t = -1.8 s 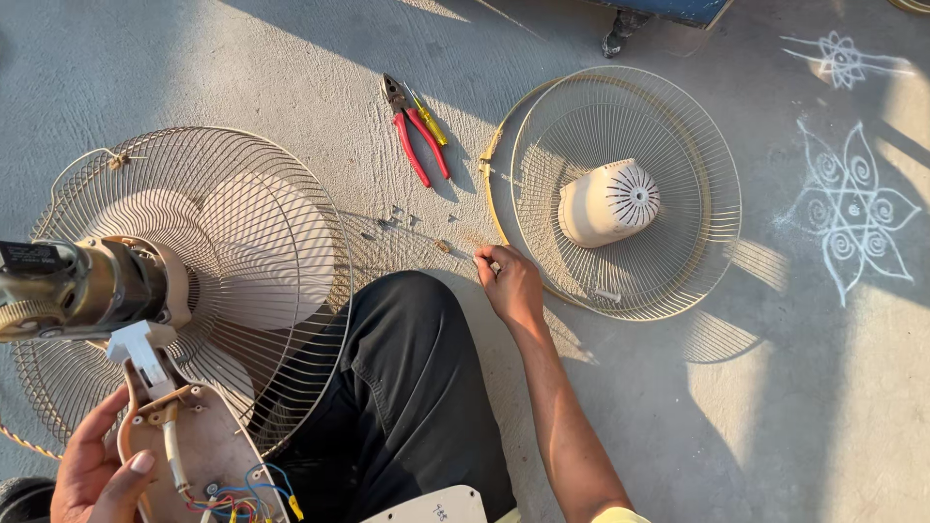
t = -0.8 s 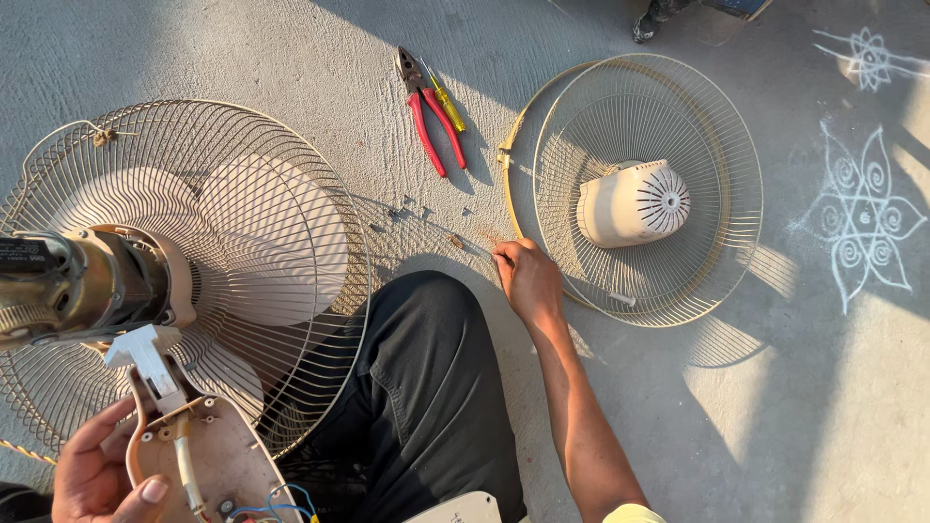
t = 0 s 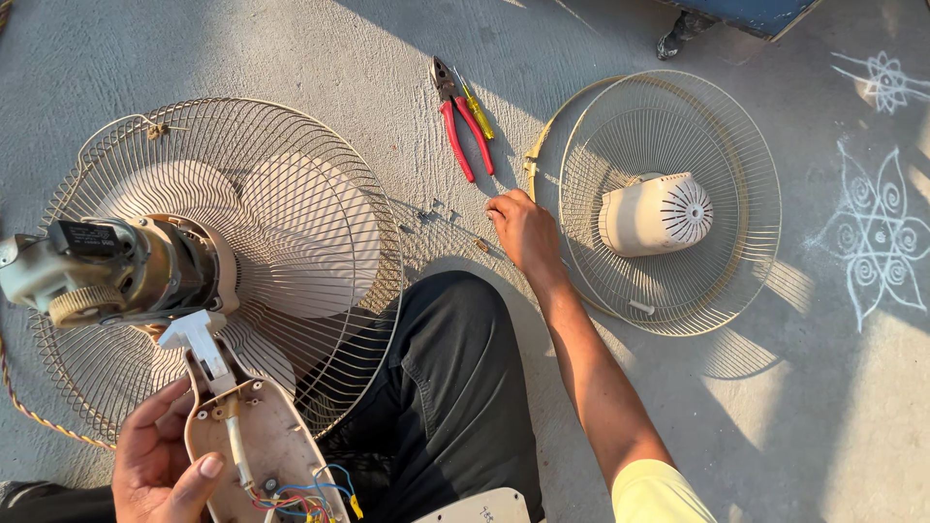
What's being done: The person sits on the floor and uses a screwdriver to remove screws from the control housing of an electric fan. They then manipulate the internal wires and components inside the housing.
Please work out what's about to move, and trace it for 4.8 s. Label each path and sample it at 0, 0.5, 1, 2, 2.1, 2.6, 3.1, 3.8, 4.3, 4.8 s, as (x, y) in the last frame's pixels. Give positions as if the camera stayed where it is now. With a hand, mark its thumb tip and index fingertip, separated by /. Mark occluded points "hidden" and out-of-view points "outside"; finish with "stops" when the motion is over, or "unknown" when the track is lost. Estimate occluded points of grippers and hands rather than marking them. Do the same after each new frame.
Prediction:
beige electric fan with open control housing: (228, 401) (224, 404) (232, 406) (189, 425) (197, 421) (185, 421) (71, 522) (71, 522) (84, 496) (88, 491)
black-handled screwdriver: hidden hidden hidden (325, 464) (314, 469) (303, 443) (296, 469) (276, 411) (238, 410) (240, 409)
left hand: (215, 454)/(179, 385) (213, 454)/(176, 389) (223, 454)/(188, 384) (228, 510)/(201, 426) (228, 508)/(208, 428) outside/(181, 459) outside (128, 487)/(70, 451) (172, 512)/(122, 441) (181, 506)/(131, 435)
right hand: (489, 211)/(491, 205) (513, 258)/(512, 254) (484, 257)/(488, 251) (305, 502)/(283, 460) outside/(272, 452) (280, 490)/(276, 461) (275, 506)/(257, 455) (254, 417)/(217, 402) (228, 412)/(192, 404) (220, 418)/(204, 406)

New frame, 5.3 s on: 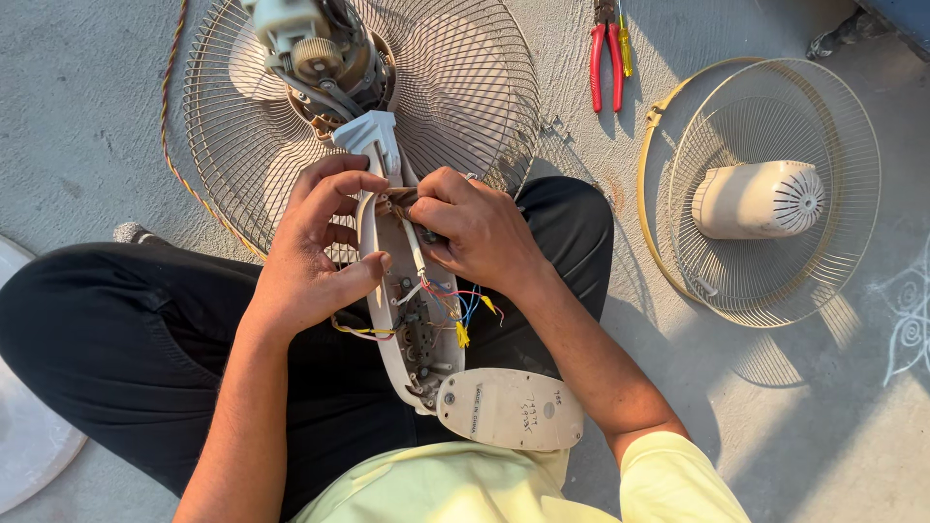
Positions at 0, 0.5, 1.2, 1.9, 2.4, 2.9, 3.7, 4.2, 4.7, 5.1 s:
black-handled screwdriver: (430, 232) (430, 234) (688, 262) (547, 410) (487, 398) (482, 396) (467, 383) (467, 381) (464, 375) (484, 356)
left hand: (382, 265)/(385, 189) (388, 265)/(365, 176) (374, 389)/(404, 329) (404, 373)/(432, 342) (409, 379)/(440, 350) (395, 373)/(443, 348) (399, 373)/(445, 366) (398, 374)/(453, 336) stops
right hand: (419, 243)/(419, 213) (426, 248)/(426, 218) (765, 241)/(710, 216) (582, 448)/(621, 401) (509, 424)/(544, 384) (508, 426)/(540, 383) (493, 398)/(504, 378) (482, 404)/(492, 383) (492, 395)/(488, 360) (501, 357)/(507, 296)

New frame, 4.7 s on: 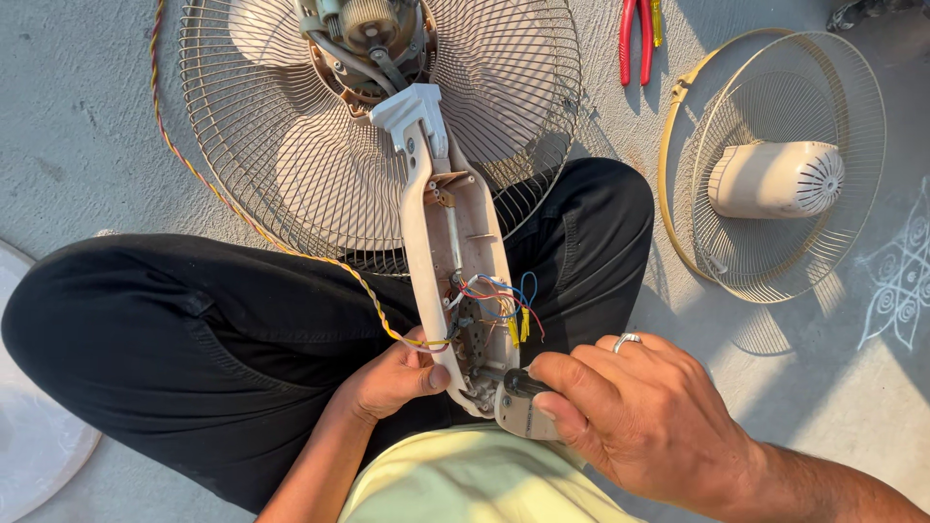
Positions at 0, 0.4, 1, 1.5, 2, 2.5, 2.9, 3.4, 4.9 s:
black-handled screwdriver: (523, 385) (539, 362) (532, 387) (523, 408) (537, 401) (542, 407) (535, 415) (528, 397) (593, 383)
left hand: (436, 376)/(473, 333) (433, 374)/(473, 333) (442, 374)/(477, 340) (441, 378)/(481, 338) (440, 374)/(477, 339) (447, 364)/(476, 333) (445, 367)/(478, 330) (453, 358)/(476, 330) (445, 363)/(468, 329)
right hand: (551, 405)/(554, 371) (557, 363)/(562, 300) (582, 425)/(545, 391) (529, 470)/(547, 404) (548, 446)/(563, 385) (527, 444)/(554, 371) (517, 460)/(536, 386) (519, 421)/(546, 372) (592, 415)/(589, 355)

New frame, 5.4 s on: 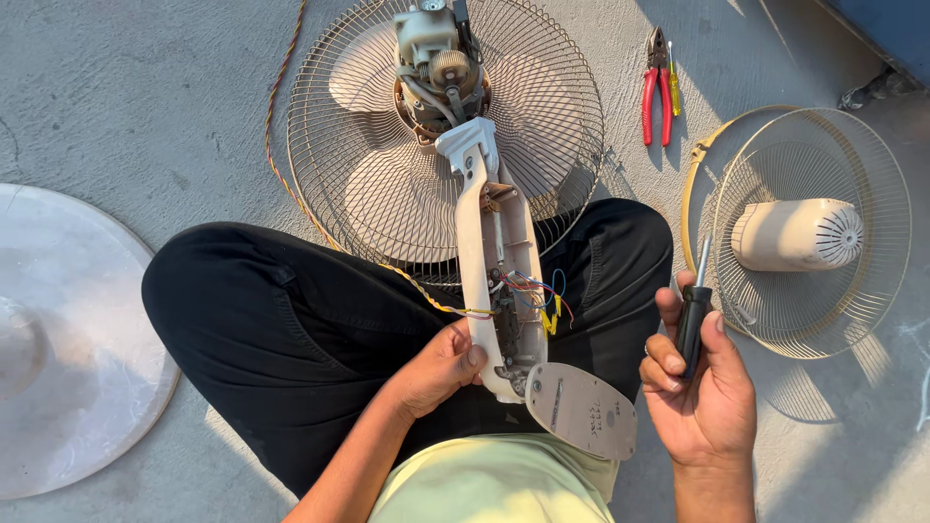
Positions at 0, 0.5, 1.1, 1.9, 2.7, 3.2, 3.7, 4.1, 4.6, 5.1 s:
black-handled screwdriver: (695, 312) (655, 382) (581, 382) (579, 380) (569, 364) stops
left hand: (492, 349)/(510, 331) (483, 349)/(506, 327) (475, 351)/(502, 333) (475, 350)/(498, 332) (474, 350)/(499, 334) (468, 349)/(494, 340) stops
right hand: (718, 322)/(687, 285) (671, 412)/(692, 383) (594, 400)/(654, 390) (591, 397)/(650, 389) (606, 356)/(602, 351) (586, 386)/(592, 344) (572, 366)/(578, 337) (573, 367)/(578, 319) (566, 366)/(583, 333) (568, 382)/(584, 356)

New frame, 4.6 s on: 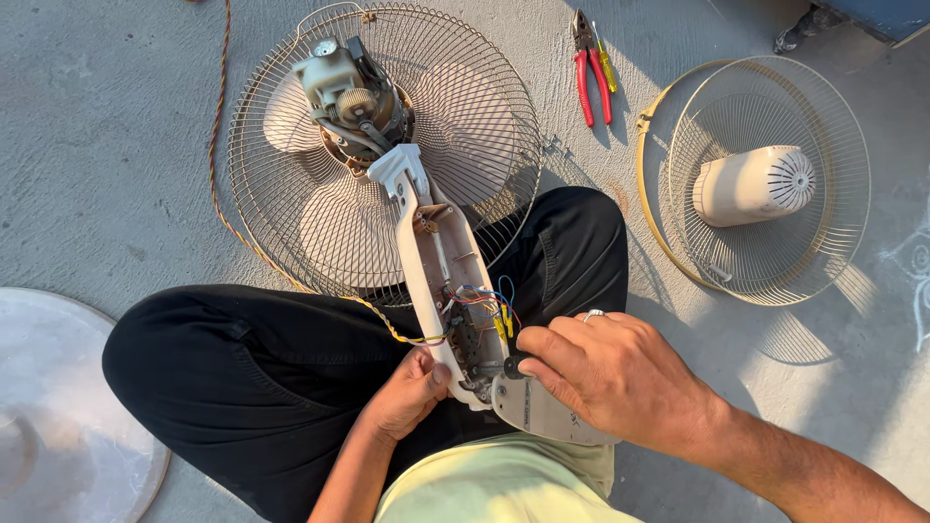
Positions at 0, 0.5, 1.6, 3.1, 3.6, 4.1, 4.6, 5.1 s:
black-handled screwdriver: (519, 366) (518, 373) (528, 372) (520, 371) (517, 375) (526, 377) (510, 397) (498, 387)
left hand: (441, 366)/(467, 347) (441, 366)/(471, 351) (447, 365)/(476, 345) (447, 364)/(476, 340) (480, 351)/(456, 296) (456, 361)/(457, 301) (449, 374)/(448, 305) (446, 369)/(450, 309)
right hand: (524, 377)/(531, 342) (528, 393)/(533, 367) (533, 379)/(544, 335) (517, 403)/(528, 343) (516, 388)/(530, 356) (529, 406)/(541, 359) (500, 426)/(520, 367) (516, 403)/(523, 378)

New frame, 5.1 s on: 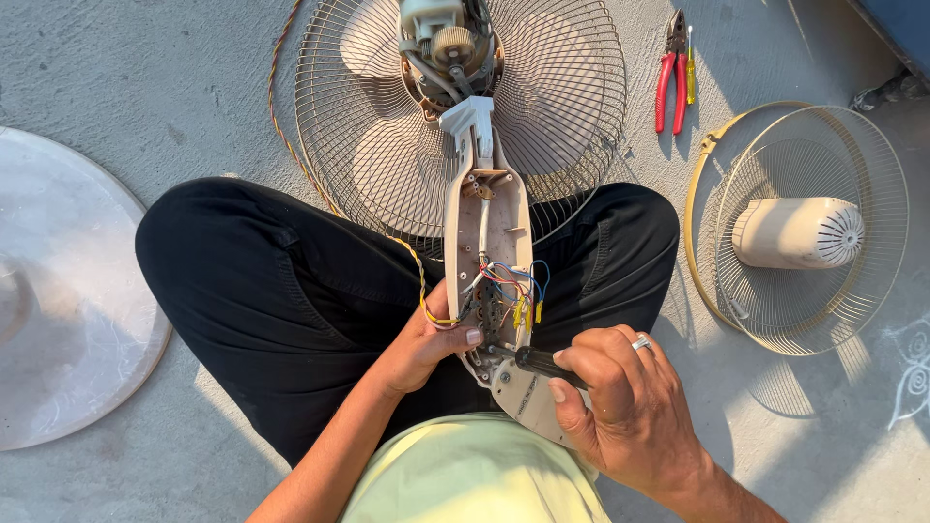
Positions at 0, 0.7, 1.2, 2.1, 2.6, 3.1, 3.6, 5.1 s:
black-handled screwdriver: (543, 365) (545, 370) (568, 358) (513, 350) (522, 350) (528, 346) stops
left hand: (477, 335)/(488, 277) (480, 333)/(489, 273) (484, 332)/(494, 272) (493, 338)/(489, 274) (500, 340)/(492, 268) (502, 340)/(494, 268) (502, 337)/(494, 265) (503, 335)/(490, 255)
right hand: (557, 385)/(576, 362) (546, 392)/(570, 355) (584, 369)/(585, 350) (500, 362)/(510, 345) (502, 363)/(512, 344) (507, 357)/(518, 345) stops

